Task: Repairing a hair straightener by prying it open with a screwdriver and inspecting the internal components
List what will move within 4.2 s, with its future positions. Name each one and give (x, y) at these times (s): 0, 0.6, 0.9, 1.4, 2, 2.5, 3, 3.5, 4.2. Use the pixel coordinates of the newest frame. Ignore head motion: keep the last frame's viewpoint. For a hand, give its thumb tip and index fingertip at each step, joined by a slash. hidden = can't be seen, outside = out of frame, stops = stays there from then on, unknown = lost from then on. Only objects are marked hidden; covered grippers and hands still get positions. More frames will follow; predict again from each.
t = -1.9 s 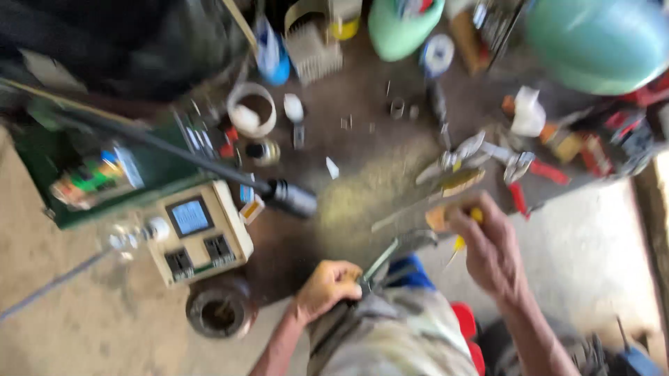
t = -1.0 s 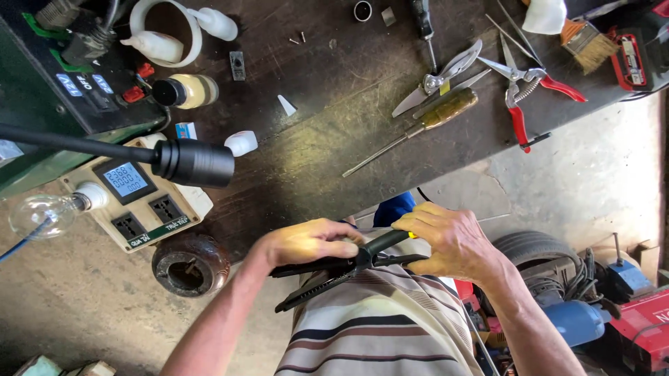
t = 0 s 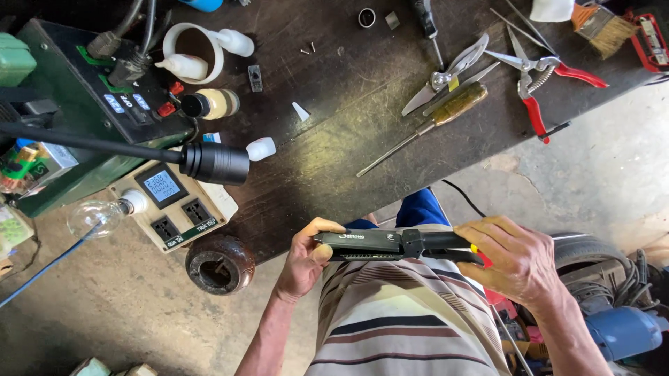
black hair straightener: (408, 243) (442, 230) (459, 221) hidden hidden hidden hidden hidden hidden
small yellow-handled screwdriver: (500, 245) (564, 254) (583, 254) hidden hidden hidden hidden hidden hidden
left hand: (329, 248)/(343, 232) (360, 237)/(359, 211) (368, 227)/(366, 204) unknown
right hand: (457, 249)/(459, 233) (508, 253)/(518, 225) (532, 240)/(543, 221) unknown

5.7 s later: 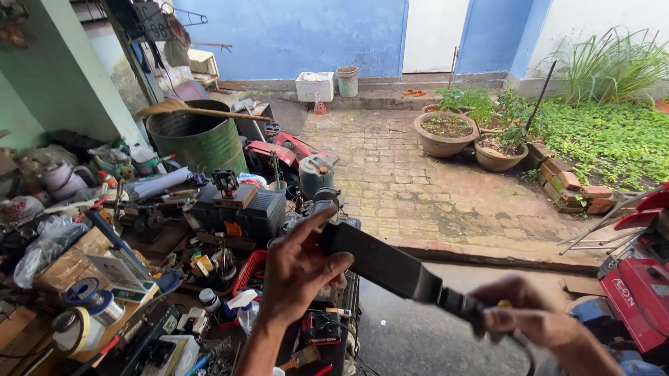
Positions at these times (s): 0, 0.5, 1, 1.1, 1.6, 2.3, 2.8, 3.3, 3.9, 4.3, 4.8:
black hair straightener: (423, 284) (422, 310) (411, 280) (407, 284) (351, 366) (305, 339) (489, 231) (515, 230) (502, 221) (503, 219) (505, 215)
small yellow-handled screwdriver: (504, 306) hidden hidden hidden (397, 341) (367, 340) (477, 307) (612, 265) (593, 248) (593, 248) (597, 245)
left hand: (350, 263)/(334, 210) (347, 236)/(360, 222) (307, 279)/(305, 237) (316, 296)/(307, 251) outside/(274, 357) outside/(221, 357) (391, 230)/(389, 204) (422, 226)/(418, 201) (417, 221)/(409, 198) (421, 219)/(410, 193) (424, 216)/(399, 183)
right hand: (489, 318)/(459, 306) (479, 336)/(440, 350) (483, 284)/(463, 303) (478, 282)/(457, 306) (393, 357)/outside (350, 343)/(343, 315) (561, 241)/(568, 217) (579, 241)/(592, 222) (564, 226)/(572, 212) (570, 222)/(575, 211) (567, 220)/(578, 208)

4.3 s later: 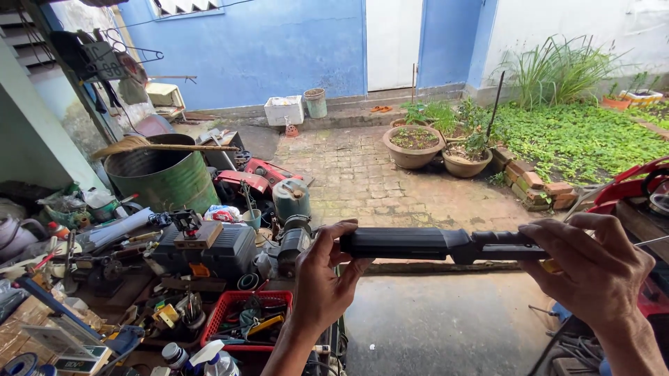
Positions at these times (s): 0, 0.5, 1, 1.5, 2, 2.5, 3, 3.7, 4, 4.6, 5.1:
black hair straightener: (456, 245) (458, 241) (455, 238) (441, 242) (435, 242) (433, 244) (426, 243) (416, 247) (420, 238) (486, 226) (489, 227)
small yellow-handled screwdriver: (550, 266) (553, 263) (552, 259) (536, 261) (530, 258) (524, 259) (517, 257) (503, 258) (511, 250) (593, 249) (597, 253)
left hand: (370, 256)/(357, 228) (373, 252)/(344, 217) (371, 252)/(354, 222) (359, 257)/(344, 228) (353, 257)/(339, 227) (353, 261)/(337, 234) (346, 263)/(327, 231) (335, 267)/(319, 242) (337, 257)/(306, 219) (388, 238)/(354, 192) (391, 237)/(357, 193)
right hand: (524, 240)/(527, 229) (522, 239)/(530, 226) (522, 236)/(527, 222) (506, 242)/(512, 225) (501, 238)/(505, 223) (494, 239)/(499, 225) (487, 238)/(493, 222) (474, 241)/(477, 226) (482, 232)/(486, 218) (553, 226)/(573, 210) (557, 234)/(571, 214)

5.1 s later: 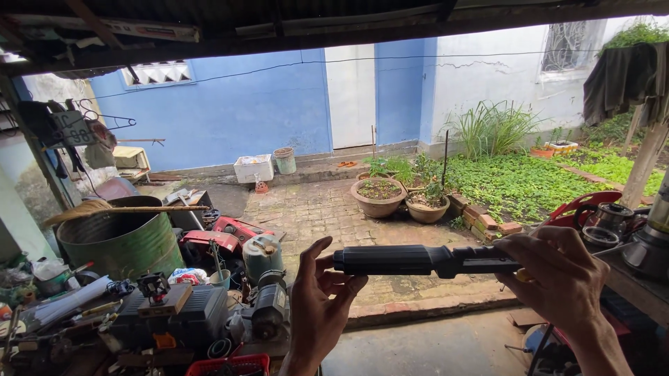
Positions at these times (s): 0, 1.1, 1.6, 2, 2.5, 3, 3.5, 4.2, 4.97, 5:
black hair straightener: (441, 261) (411, 270) outside outside outside outside outside outside outside outside
small yellow-handled screwdriver: (525, 276) (489, 279) outside outside outside outside outside outside outside outside
left hand: (363, 277)/(331, 240) (340, 289)/(317, 259) outside outside outside outside outside outside outside outside
right hand: (494, 263)/(501, 245) (465, 266)/(464, 253) outside outside outside outside outside outside outside outside

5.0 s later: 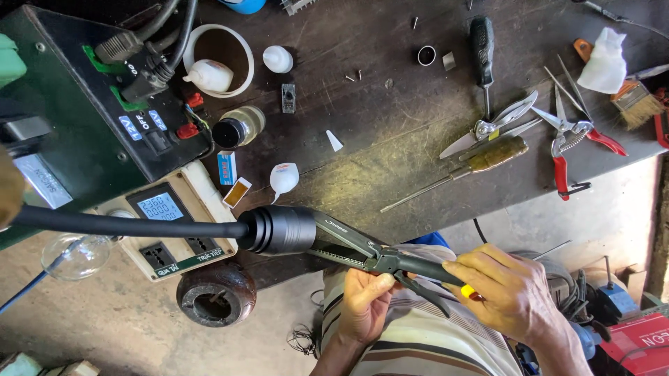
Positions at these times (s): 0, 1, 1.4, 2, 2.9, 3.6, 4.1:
black hair straightener: (385, 261) (369, 246) (369, 242) (369, 240) (393, 237) (386, 247) (387, 252)
small yellow-handled screwdriver: (475, 290) (411, 121) (377, 92) (434, 204) (464, 256) (426, 254) (425, 267)
left hand: (394, 277)/(403, 263) (377, 260)/(379, 247) (378, 254)/(378, 243) (378, 254)/(370, 224) (409, 251)/(394, 223) (405, 257)/(387, 232) (405, 265)/(382, 238)
right hand: (450, 277)/(447, 267) (392, 100)/(389, 81) (362, 77)/(357, 64) (412, 200)/(410, 201) (447, 237)/(433, 240) (399, 250)/(398, 243) (402, 256)/(402, 252)

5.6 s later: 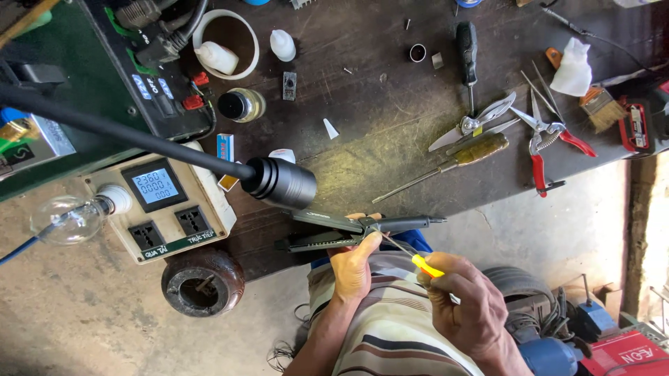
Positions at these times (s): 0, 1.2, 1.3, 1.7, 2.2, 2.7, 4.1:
small yellow-handled screwdriver: (424, 265) (407, 264) (403, 262) (412, 238) (400, 241) (401, 239) (409, 248)
right hand: (429, 281)/(442, 282) (391, 264)/(413, 267) (400, 272)/(403, 255) (412, 250)/(413, 230) (442, 244)/(401, 242) (403, 245)/(413, 252) (400, 255)/(408, 238)

